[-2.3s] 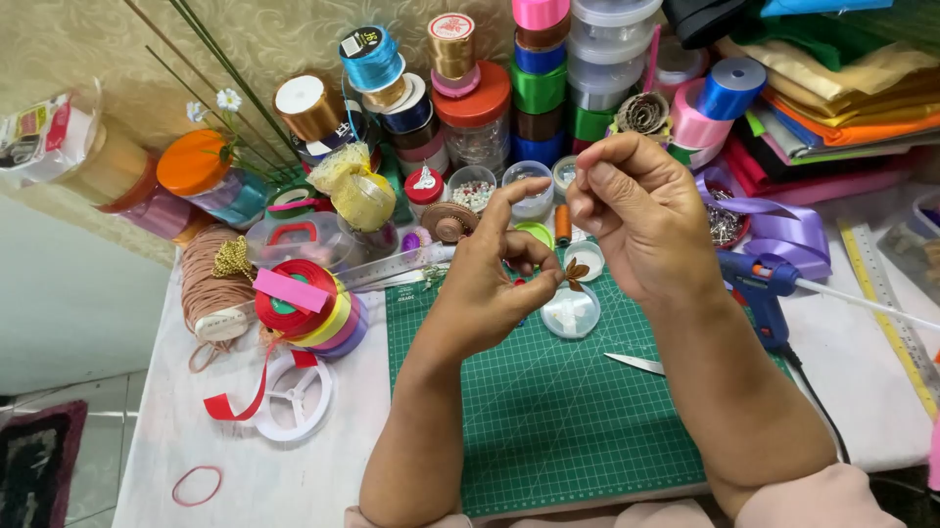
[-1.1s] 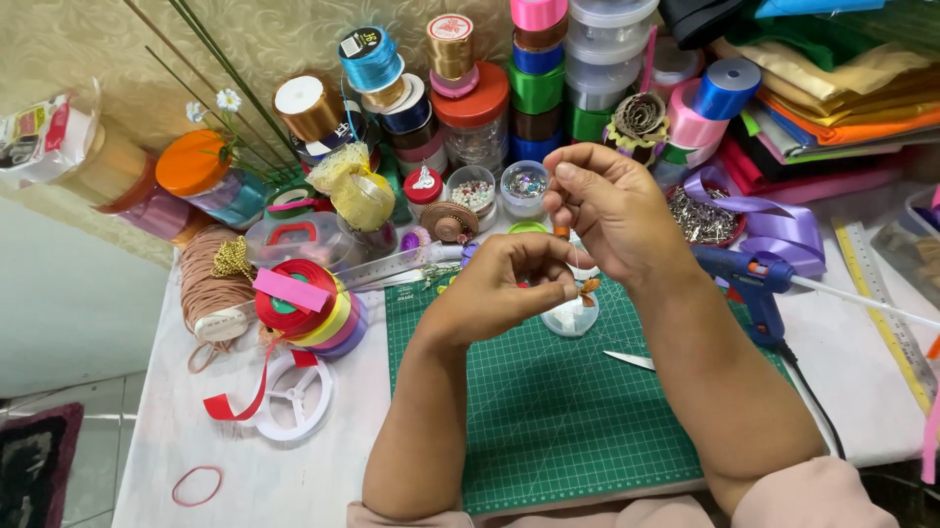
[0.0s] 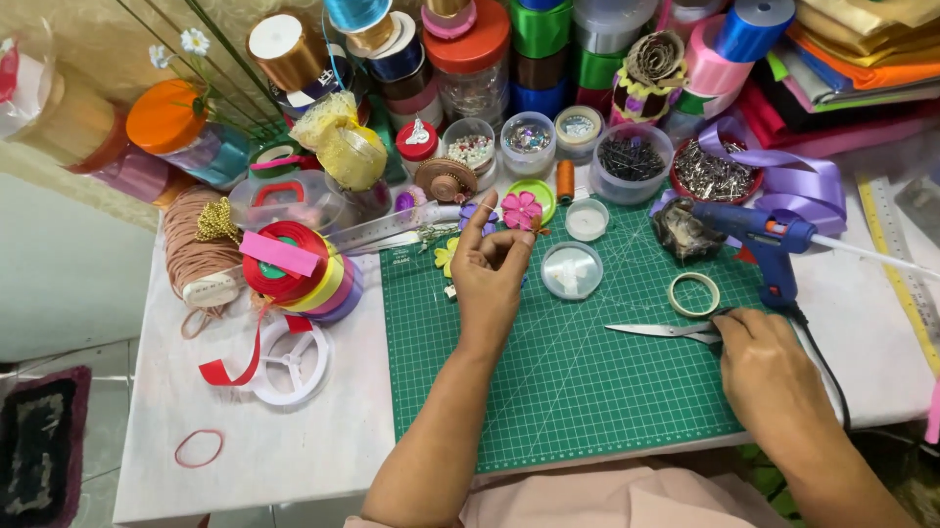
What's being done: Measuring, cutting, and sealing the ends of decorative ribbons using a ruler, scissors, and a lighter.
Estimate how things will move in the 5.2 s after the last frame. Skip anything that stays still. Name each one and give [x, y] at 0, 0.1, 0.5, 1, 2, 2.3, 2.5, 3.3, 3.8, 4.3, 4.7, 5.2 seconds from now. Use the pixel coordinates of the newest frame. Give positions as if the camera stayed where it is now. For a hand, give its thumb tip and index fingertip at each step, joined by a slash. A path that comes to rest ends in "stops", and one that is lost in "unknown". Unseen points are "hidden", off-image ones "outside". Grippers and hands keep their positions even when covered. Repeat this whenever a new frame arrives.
black-handled scissors: [696, 331] [695, 332] [685, 344] [618, 358] [603, 335] [603, 335] [603, 335] [596, 338] stops
left hand: [531, 233]/[493, 193] [527, 239]/[492, 199] [527, 243]/[471, 202] [533, 249]/[469, 210] [542, 256]/[504, 221] [540, 256]/[504, 222] [540, 255]/[484, 215] [530, 250]/[467, 214] [529, 253]/[465, 216] [527, 254]/[467, 218] [519, 250]/[454, 216] [530, 257]/[466, 220]
right hand: [732, 349]/[719, 318] [734, 351]/[720, 319] [727, 370]/[728, 349] [623, 396]/[641, 404] [612, 365]/[617, 390] [611, 367]/[618, 391] [613, 367]/[620, 391] [614, 372]/[617, 400] [606, 361]/[608, 395] [604, 362]/[608, 394] [611, 376]/[612, 400] [611, 372]/[612, 399]

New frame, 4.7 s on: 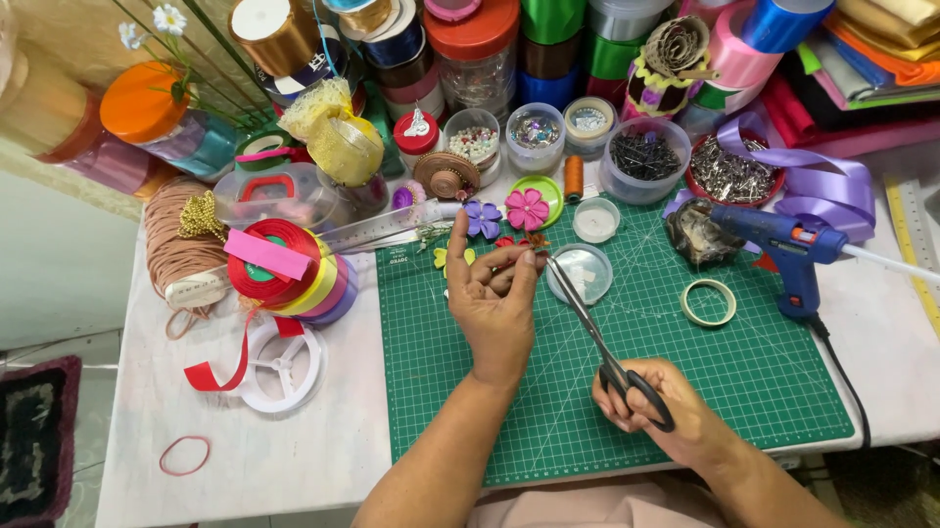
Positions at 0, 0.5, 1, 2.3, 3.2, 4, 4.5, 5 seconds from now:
small brown ribbon flower: [538, 242] [545, 247] [549, 249] [546, 252] [549, 246] [577, 285] stops
black-handled scissors: [608, 358] [609, 358] [612, 352] [613, 357] [648, 375] [660, 356] stops
left hand: [527, 256]/[457, 217] [539, 265]/[471, 224] [546, 269]/[482, 227] [543, 272]/[494, 240] [535, 254]/[483, 215] [564, 280]/[559, 221] [567, 267]/[550, 221] [571, 274]/[545, 210]
right hand: [626, 394]/[624, 417] [626, 391]/[624, 417] [640, 384]/[636, 416] [636, 387]/[633, 419] [661, 402]/[699, 408] [588, 276]/[567, 254] [567, 261]/[566, 261] [570, 265]/[571, 265]

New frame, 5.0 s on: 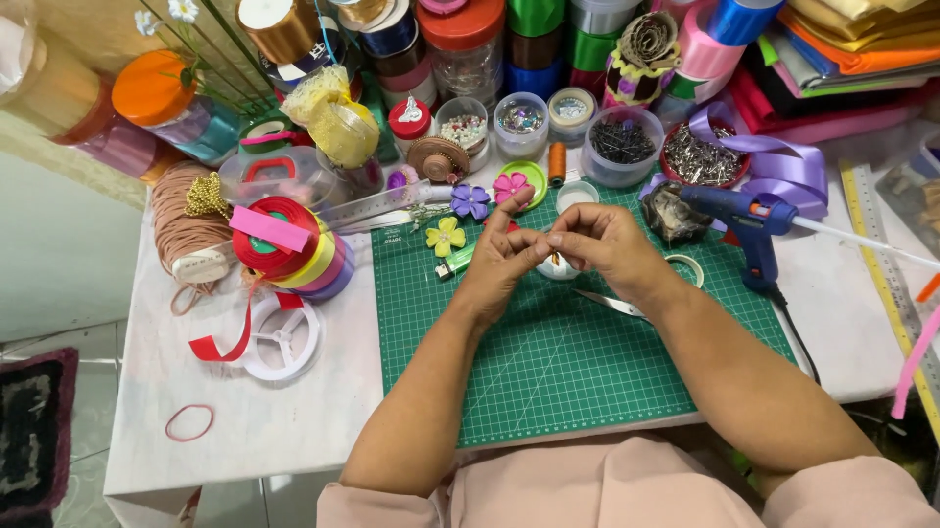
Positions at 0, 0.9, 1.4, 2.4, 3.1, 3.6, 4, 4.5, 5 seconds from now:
small brown ribbon flower: [555, 254] [538, 233] [542, 237] [552, 241] [546, 236] [550, 243] [553, 243] [564, 233] [583, 226]
left hand: [550, 247]/[528, 190] [534, 237]/[520, 188] [539, 238]/[526, 191] [547, 245]/[538, 200] [537, 236]/[533, 200] [545, 243]/[537, 203] [549, 244]/[538, 201] [509, 218]/[493, 185] [530, 246]/[525, 211]
right hand: [549, 239]/[551, 238] [536, 252]/[540, 257] [552, 236]/[554, 243] [559, 221]/[555, 227] [563, 209]/[554, 228] [549, 230]/[547, 235] [550, 227]/[550, 235] [574, 224]/[570, 227] [594, 217]/[588, 216]

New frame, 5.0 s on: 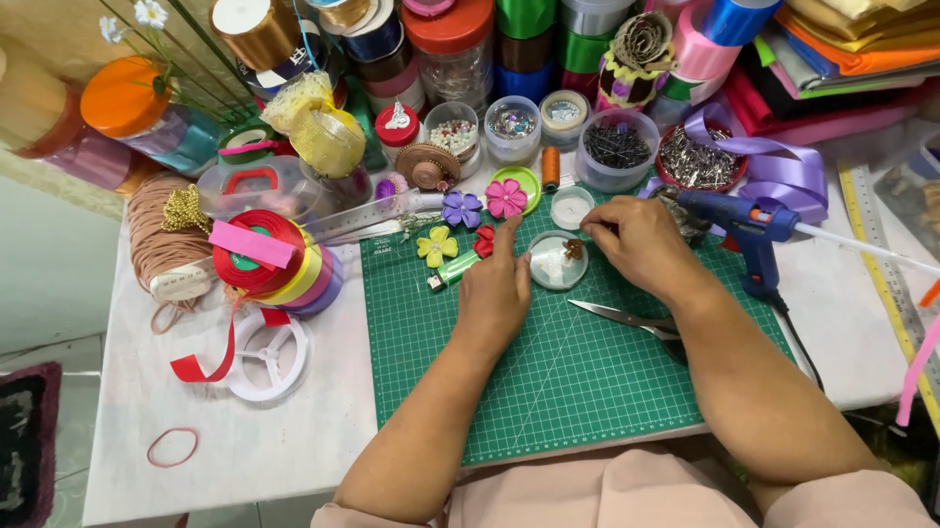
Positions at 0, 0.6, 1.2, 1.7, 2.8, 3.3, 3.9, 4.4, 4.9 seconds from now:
bronze satin ribbon roll: [254, 28] [254, 28] [254, 28] [254, 28] [249, 17] [304, 44] [523, 270] [527, 303] [517, 312]
left hand: [525, 259]/[519, 223] [559, 282]/[569, 239] [448, 267]/[427, 279] [435, 263]/[434, 273] [290, 29]/outside [354, 62]/outside [531, 314]/[481, 212] [536, 343]/[522, 233] [528, 344]/[536, 274]
right hand: [590, 227]/[583, 225] [610, 219]/[602, 216] [591, 224]/[585, 223] [580, 239]/[574, 235] [576, 241]/[579, 232] [576, 236]/[574, 223] [542, 283]/[541, 218] [552, 270]/[541, 227] [540, 318]/[524, 255]

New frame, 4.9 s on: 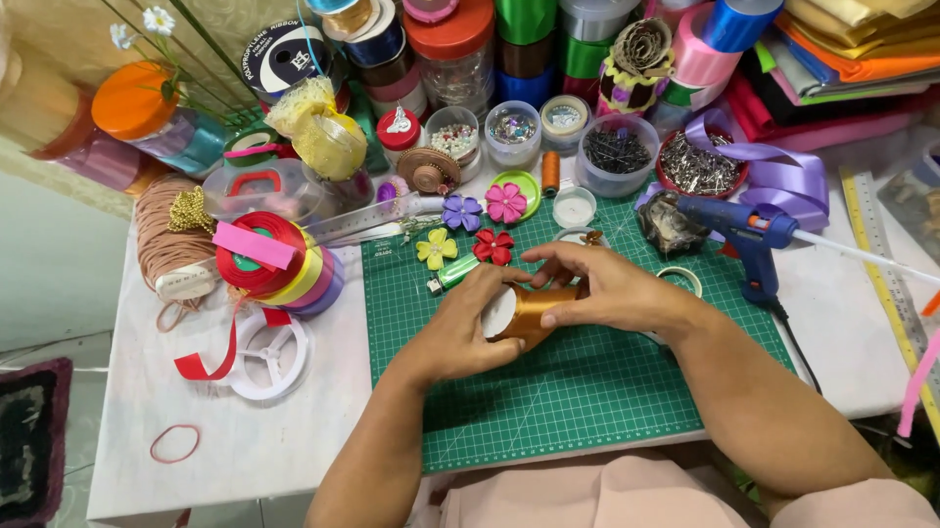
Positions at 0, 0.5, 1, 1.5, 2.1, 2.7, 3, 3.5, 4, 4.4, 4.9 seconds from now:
bronze satin ribbon roll: [514, 315] [479, 340] [510, 338] [461, 367] [455, 374] [453, 370] stops
sewing needle with thread: hidden hidden hidden hidden hidden [423, 240] [433, 233] [469, 232] [460, 200] [510, 176] [671, 195]
left hand: [525, 347]/[534, 277] [477, 372]/[492, 324] [516, 357]/[516, 356] [413, 496]/[430, 491] [286, 479]/[310, 480] [402, 293]/[383, 252] [437, 259]/[421, 231] [467, 249]/[465, 247] [449, 197]/[457, 194] [357, 111]/[360, 113] [344, 119]/[346, 119]
right hand: [538, 321]/[523, 258] [530, 337]/[503, 294] [541, 286]/[527, 270] [539, 273]/[526, 266] [502, 276]/[485, 271] [437, 270]/[443, 269] [439, 252]/[446, 249] [472, 225]/[478, 225] [477, 211]/[470, 216] [523, 177]/[517, 171] [724, 161]/[738, 146]

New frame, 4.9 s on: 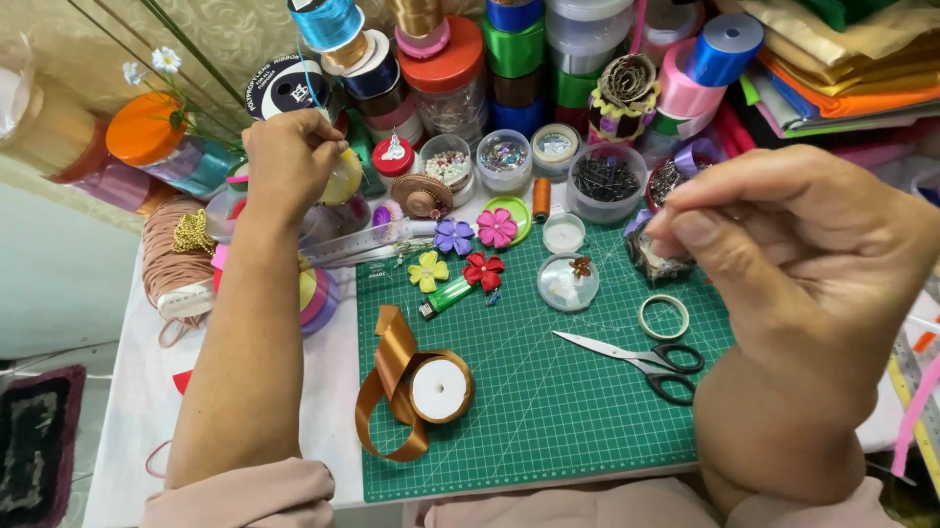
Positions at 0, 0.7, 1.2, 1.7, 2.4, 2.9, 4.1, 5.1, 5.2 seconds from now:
green lighter: [446, 296] [454, 295] [460, 311] [454, 330] stops
yellow ribbon flower: [427, 271] [427, 271] [427, 271] [433, 265] [444, 249] [435, 255] stops
red ribbon flower: [483, 271] [483, 271] [473, 272] [469, 252] [474, 259] stops
left hand: [340, 146]/[342, 146] [451, 297]/[436, 279] [439, 328]/[446, 303] [430, 298]/[424, 268] [447, 273]/[442, 245] [397, 372]/[404, 327] [444, 476]/[408, 464] [489, 485]/[490, 481] [479, 499]/[458, 508]
right hand: [677, 205]/[691, 190] [648, 209]/[669, 191] [492, 286]/[474, 262] [478, 262]/[458, 226] [507, 231]/[491, 214] [546, 294]/[529, 292] [484, 245]/[478, 230] [521, 448]/[494, 428] [521, 412]/[510, 413]

